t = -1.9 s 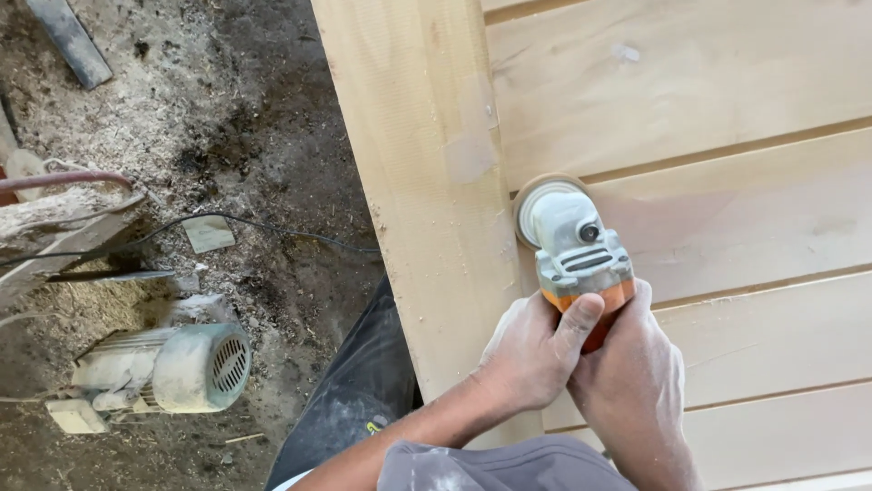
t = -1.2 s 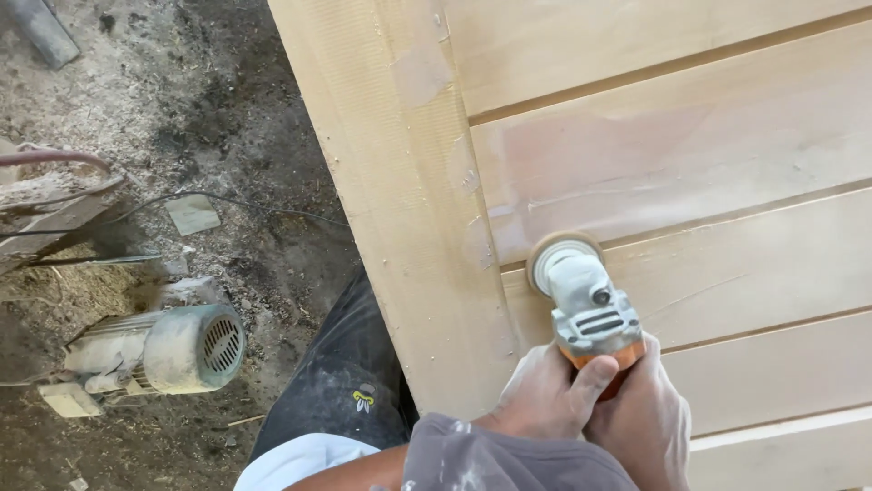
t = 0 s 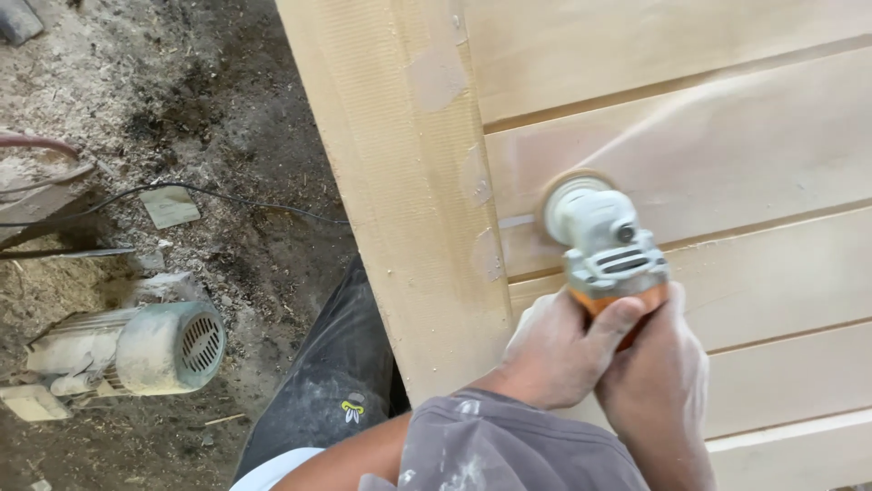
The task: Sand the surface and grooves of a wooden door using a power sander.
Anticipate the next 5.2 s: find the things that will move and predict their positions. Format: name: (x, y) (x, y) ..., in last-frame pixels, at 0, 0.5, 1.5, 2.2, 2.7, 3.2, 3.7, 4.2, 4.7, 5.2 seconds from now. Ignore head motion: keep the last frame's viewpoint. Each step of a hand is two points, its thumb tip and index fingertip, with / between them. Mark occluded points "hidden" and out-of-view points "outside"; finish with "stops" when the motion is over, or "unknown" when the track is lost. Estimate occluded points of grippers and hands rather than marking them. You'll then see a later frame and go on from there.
orange and grey power sander: (613, 265) (598, 261) (624, 239) (611, 265) (664, 268) (709, 270) (773, 272) (814, 273) (601, 280) (624, 287)
left hand: (641, 301)/(623, 300) (633, 291)/(620, 290) (649, 272)/(629, 270) (637, 302)/(620, 298) (703, 304)/(676, 308) (751, 307)/(715, 297) (823, 307)/(775, 307) (857, 310)/(759, 355) (636, 326)/(627, 306) (655, 330)/(640, 323)
right hand: (594, 315)/(642, 299) (575, 308)/(624, 294) (603, 284)/(649, 263) (591, 312)/(638, 292) (635, 319)/(684, 303) (669, 311)/(724, 293) (724, 305)/(786, 273) (740, 311)/(810, 281) (594, 325)/(628, 295) (611, 326)/(650, 309)

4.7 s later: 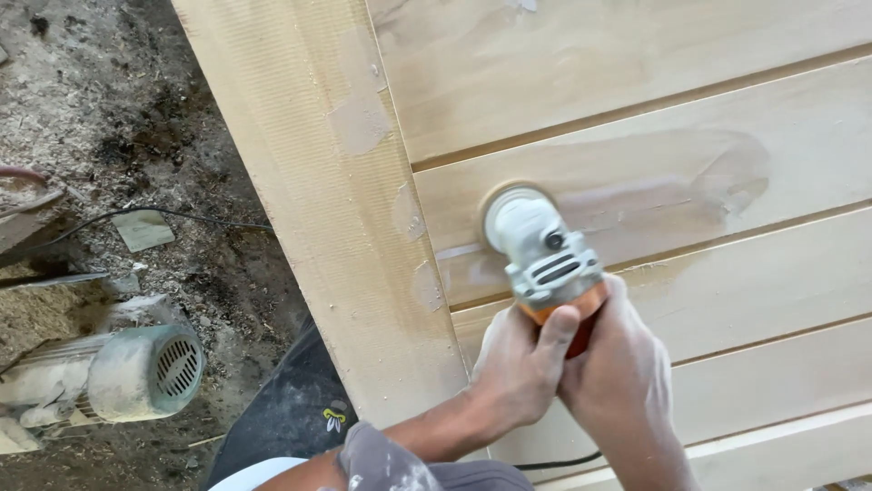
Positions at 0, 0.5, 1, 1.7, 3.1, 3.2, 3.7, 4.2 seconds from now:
orange and grey power sander: (552, 271) (576, 276) (637, 285) (738, 281) (564, 298) (574, 298) (637, 284) (693, 279)
left hand: (573, 313)/(582, 296) (595, 316)/(599, 312) (666, 322)/(647, 317) (783, 315)/(743, 315) (577, 339)/(592, 330) (592, 339)/(597, 326) (665, 324)/(649, 321) (731, 316)/(707, 308)
right hand: (550, 318)/(584, 285) (568, 317)/(608, 297) (615, 334)/(663, 314) (698, 323)/(749, 299) (559, 336)/(595, 319) (566, 340)/(603, 317) (622, 333)/(666, 313) (665, 327)/(713, 303)

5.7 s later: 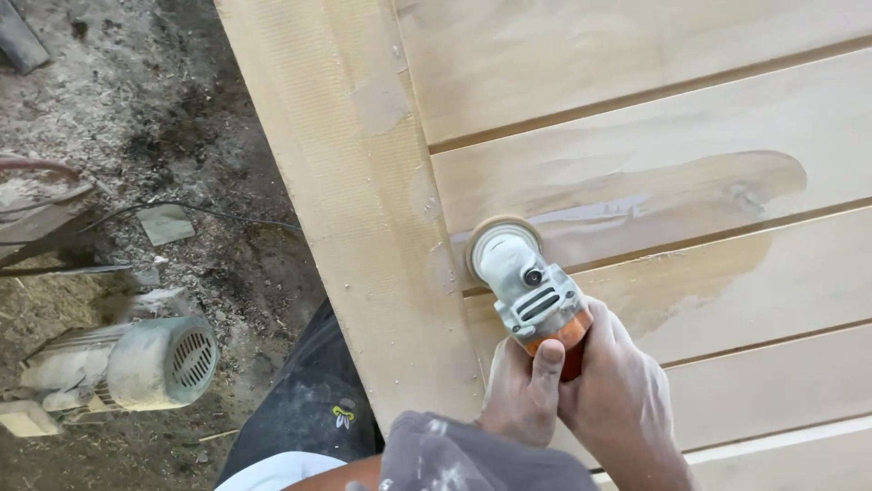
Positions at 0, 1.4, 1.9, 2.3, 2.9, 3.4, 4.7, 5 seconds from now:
orange and grey power sander: (535, 306) (695, 286) (749, 280) (806, 279) (544, 314) (565, 325) (703, 308) (759, 303)
left hand: (553, 345)/(577, 326) (731, 320)/(706, 319) (796, 314)/(747, 316) (857, 312)/(778, 338) (566, 359)/(582, 339) (585, 368)/(601, 351) (749, 345)/(713, 334) (805, 335)/(760, 324)
right hand: (540, 336)/(573, 302) (672, 339)/(718, 312) (720, 326)/(768, 304) (746, 321)/(807, 289) (547, 346)/(578, 314) (569, 363)/(599, 324) (694, 355)/(726, 335) (730, 344)/(773, 312)

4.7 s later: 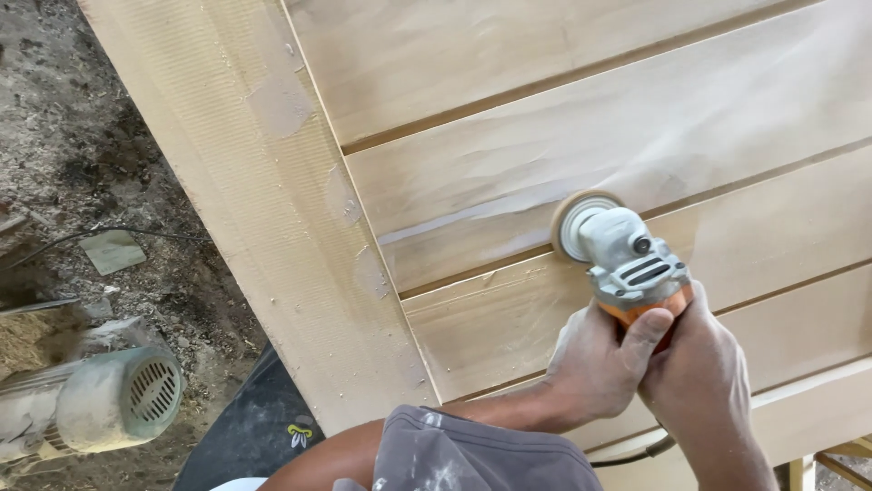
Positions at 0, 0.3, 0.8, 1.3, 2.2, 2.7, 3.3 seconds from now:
orange and grey power sander: (636, 274) (693, 263) (562, 278) (547, 302) (728, 230) (547, 311) (714, 265)
left hand: (670, 310)/(649, 300) (730, 291)/(697, 284) (603, 318)/(607, 318) (567, 345)/(582, 326) (769, 268)/(706, 287) (570, 353)/(588, 325) (762, 296)/(711, 285)
right hand: (634, 324)/(666, 299) (670, 308)/(711, 269) (564, 327)/(594, 289) (554, 346)/(580, 304) (673, 279)/(721, 242) (559, 348)/(579, 308) (684, 311)/(729, 275)

